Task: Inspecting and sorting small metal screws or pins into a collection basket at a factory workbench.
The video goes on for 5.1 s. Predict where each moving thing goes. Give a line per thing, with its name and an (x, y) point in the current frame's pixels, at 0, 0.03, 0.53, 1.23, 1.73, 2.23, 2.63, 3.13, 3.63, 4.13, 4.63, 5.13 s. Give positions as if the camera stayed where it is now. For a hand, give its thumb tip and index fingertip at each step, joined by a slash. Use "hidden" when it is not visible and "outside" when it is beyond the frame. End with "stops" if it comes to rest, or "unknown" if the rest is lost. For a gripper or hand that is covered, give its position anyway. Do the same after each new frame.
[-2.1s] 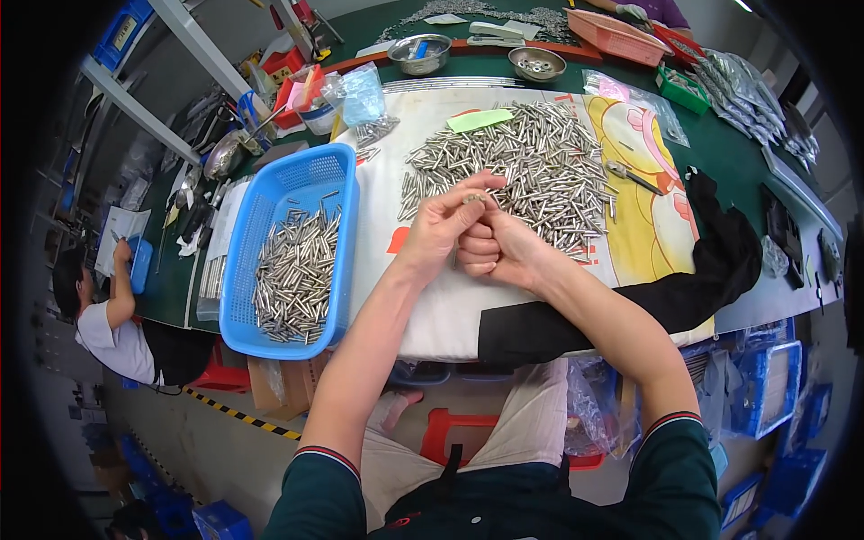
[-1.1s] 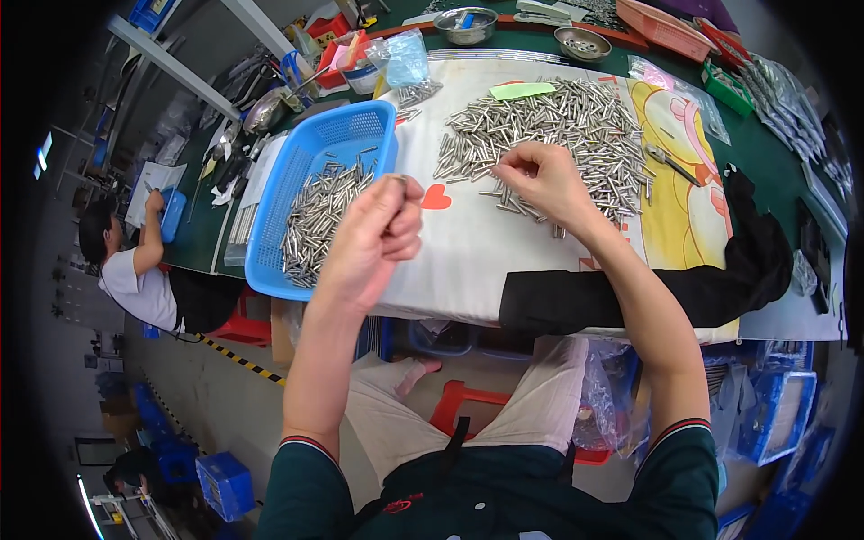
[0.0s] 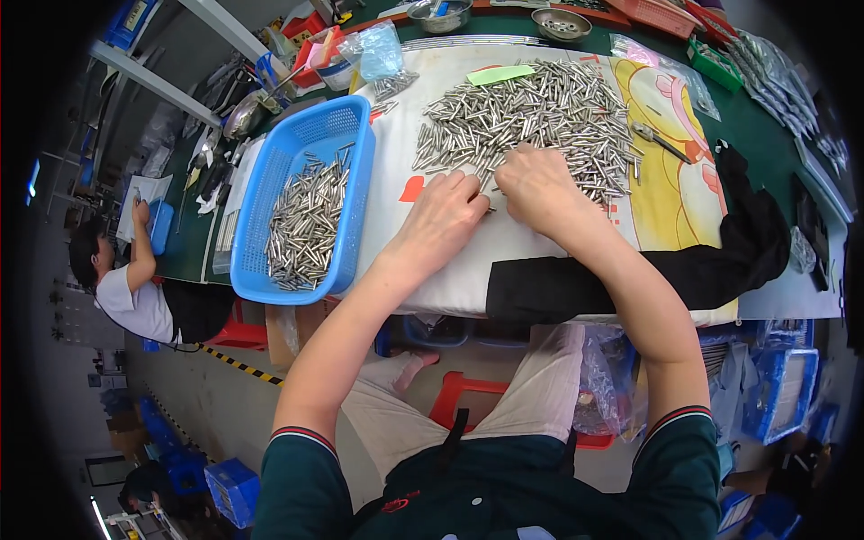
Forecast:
small bunch of metal pins: hidden hidden hidden (487, 130) (487, 134) (487, 138) (485, 139) (485, 145) stops
left hand: (474, 214)/(477, 206) (474, 215)/(476, 207) (473, 210)/(474, 208) (475, 137)/(475, 128) (473, 142)/(471, 132) (473, 143)/(476, 133) (474, 143)/(481, 136) (477, 145)/(487, 140) (482, 151)/(488, 141) (484, 156)/(483, 141) (485, 156)/(490, 148) (485, 157)/(493, 148)
right hand: (513, 193)/(510, 187) (511, 191)/(507, 185) (495, 192)/(498, 190) (489, 142)/(491, 133) (488, 145)/(482, 127) (487, 147)/(486, 134) (485, 143)/(492, 147) (487, 146)/(493, 150) (487, 146)/(498, 150) (488, 146)/(492, 147) stops

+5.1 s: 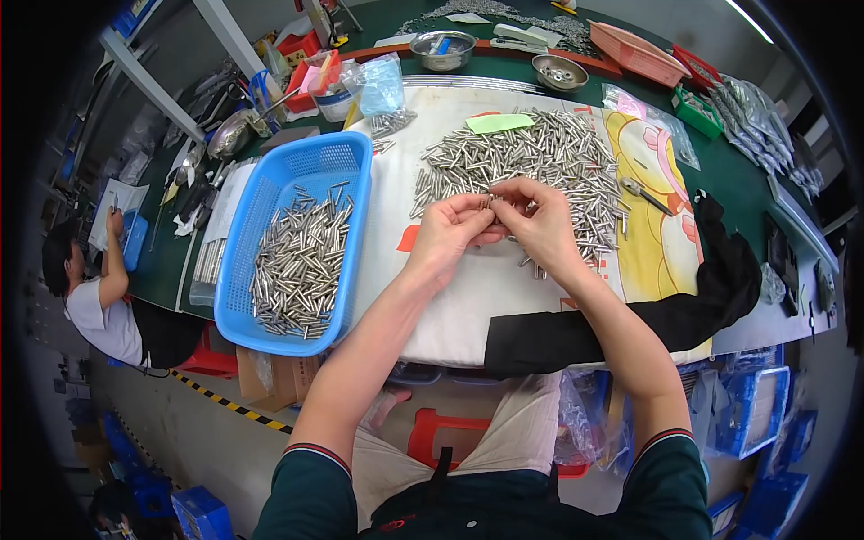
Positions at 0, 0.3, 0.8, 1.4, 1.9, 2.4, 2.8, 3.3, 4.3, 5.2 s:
small bunch of metal pins: (489, 202) (486, 203) (485, 209) (488, 210) (491, 243) (481, 264) (484, 261) (518, 218) (504, 223) (507, 217)
left hand: (486, 211)/(492, 202) (486, 212)/(492, 204) (487, 217)/(491, 199) (491, 218)/(491, 194) (489, 242)/(495, 207) (484, 260)/(496, 221) (489, 260)/(495, 214) (495, 229)/(501, 182) (502, 234)/(518, 223) (492, 211)/(512, 205)
right hand: (494, 206)/(492, 196) (492, 207)/(492, 199) (488, 205)/(492, 205) (486, 207)/(484, 196) (469, 222)/(485, 225) (462, 237)/(469, 248) (465, 234)/(473, 250) (506, 183)/(522, 233) (486, 197)/(508, 239) (481, 208)/(508, 236)

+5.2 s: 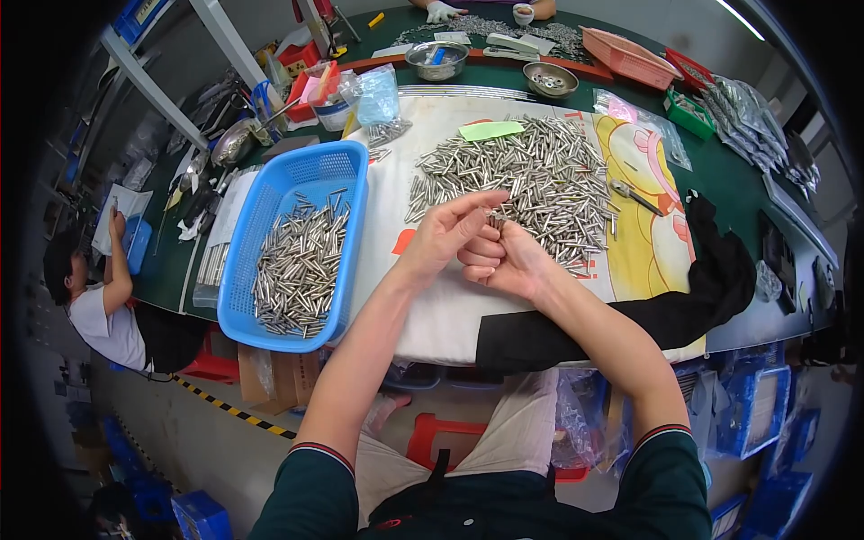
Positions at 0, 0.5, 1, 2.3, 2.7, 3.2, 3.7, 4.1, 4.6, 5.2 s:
small bunch of metal pins: hidden hidden hidden (456, 276) (458, 279) hidden hidden hidden (466, 195) (469, 198)
left hand: (480, 214)/(500, 208) (425, 175)/(452, 182) (388, 179)/(397, 170) (452, 289)/(451, 275) (450, 285)/(449, 279) (445, 290)/(448, 283) (429, 285)/(430, 281) (427, 273)/(429, 267) (460, 200)/(460, 191) (456, 206)/(459, 193)
right hand: (471, 211)/(497, 238) (477, 195)/(501, 238) (289, 178)/(322, 196) (467, 243)/(471, 241) (492, 225)/(492, 219) (484, 223)/(487, 220) (496, 226)/(496, 225) (480, 231)/(478, 230) (472, 203)/(474, 193) (470, 208)/(470, 194)

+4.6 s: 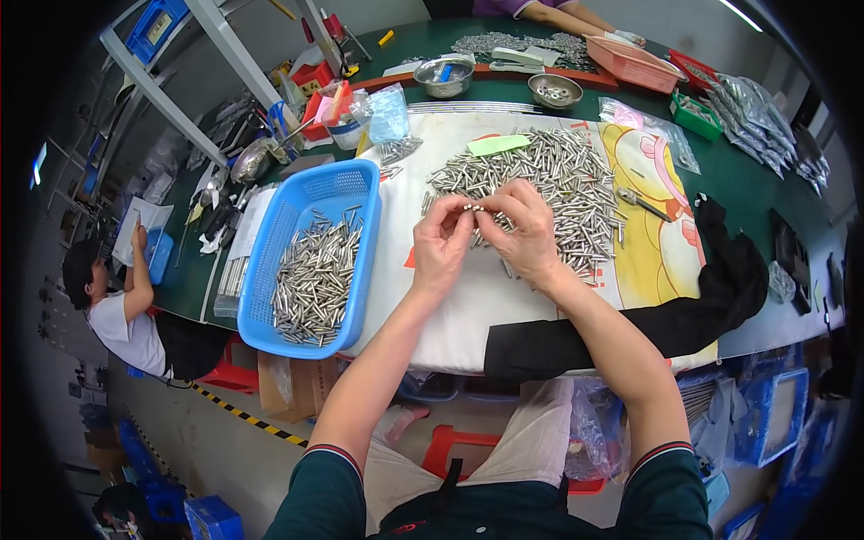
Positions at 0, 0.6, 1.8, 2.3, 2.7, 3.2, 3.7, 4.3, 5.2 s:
right hand: (480, 215)/(481, 206) (478, 220)/(477, 206) (479, 217)/(480, 210) (476, 217)/(482, 212) (475, 220)/(478, 212) (476, 221)/(482, 224) (475, 219)/(481, 214) (476, 221)/(480, 216) (464, 227)/(482, 223)

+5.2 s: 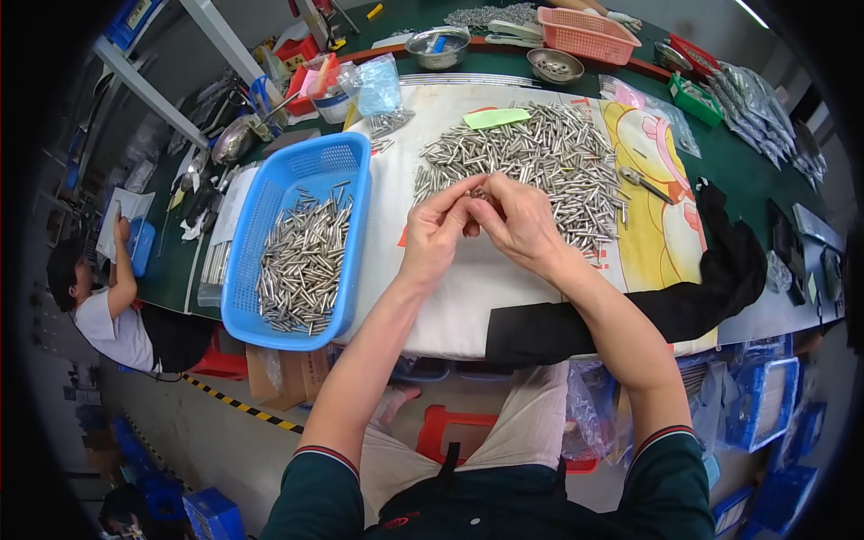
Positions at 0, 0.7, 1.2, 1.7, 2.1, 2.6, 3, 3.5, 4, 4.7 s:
small bunch of metal pins: (477, 194) (494, 202) (507, 208) (500, 218) (499, 218) (493, 217) (494, 219) (496, 216) hidden hidden
left hand: (469, 199)/(480, 180) (488, 216)/(487, 173) (496, 231)/(489, 185) (484, 224)/(496, 204) (482, 223)/(495, 208) (481, 220)/(490, 212) (478, 219)/(488, 213) (479, 219)/(489, 194) (471, 204)/(473, 230) (471, 215)/(476, 243)
right hand: (464, 206)/(483, 202) (467, 206)/(493, 209) (487, 177)/(511, 218) (474, 212)/(500, 229) (472, 208)/(498, 229) (472, 207)/(495, 231) (474, 211)/(493, 231) (483, 186)/(481, 212) (485, 180)/(491, 220) (485, 188)/(488, 222)

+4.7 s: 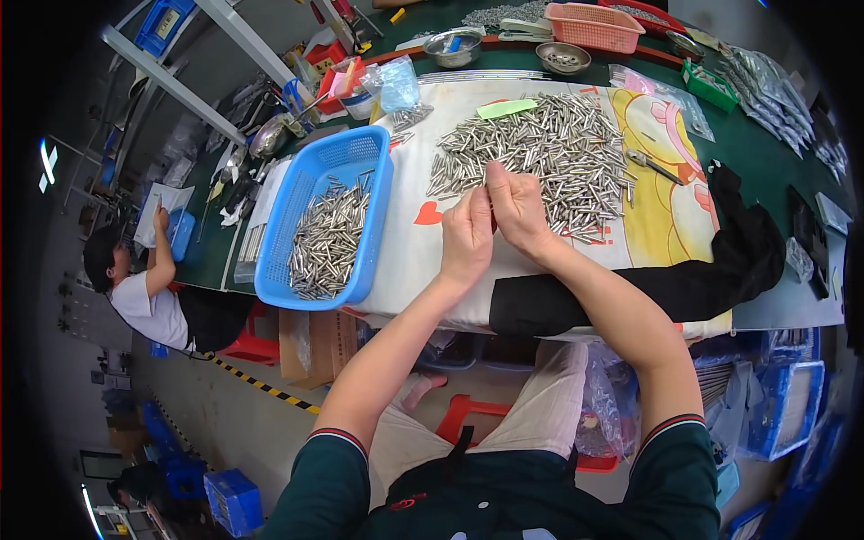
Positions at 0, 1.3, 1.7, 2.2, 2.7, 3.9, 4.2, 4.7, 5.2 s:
left hand: (473, 190)/(481, 217) (454, 234)/(458, 227) (441, 209)/(445, 197) (439, 217)/(441, 215) (474, 220)/(475, 216) (472, 172)/(471, 163) stops
right hand: (485, 165)/(492, 199) (470, 221)/(469, 216) (481, 219)/(481, 216) (497, 196)/(495, 190) (514, 216)/(508, 213) (489, 173)/(491, 167) (488, 175)/(481, 165) stops

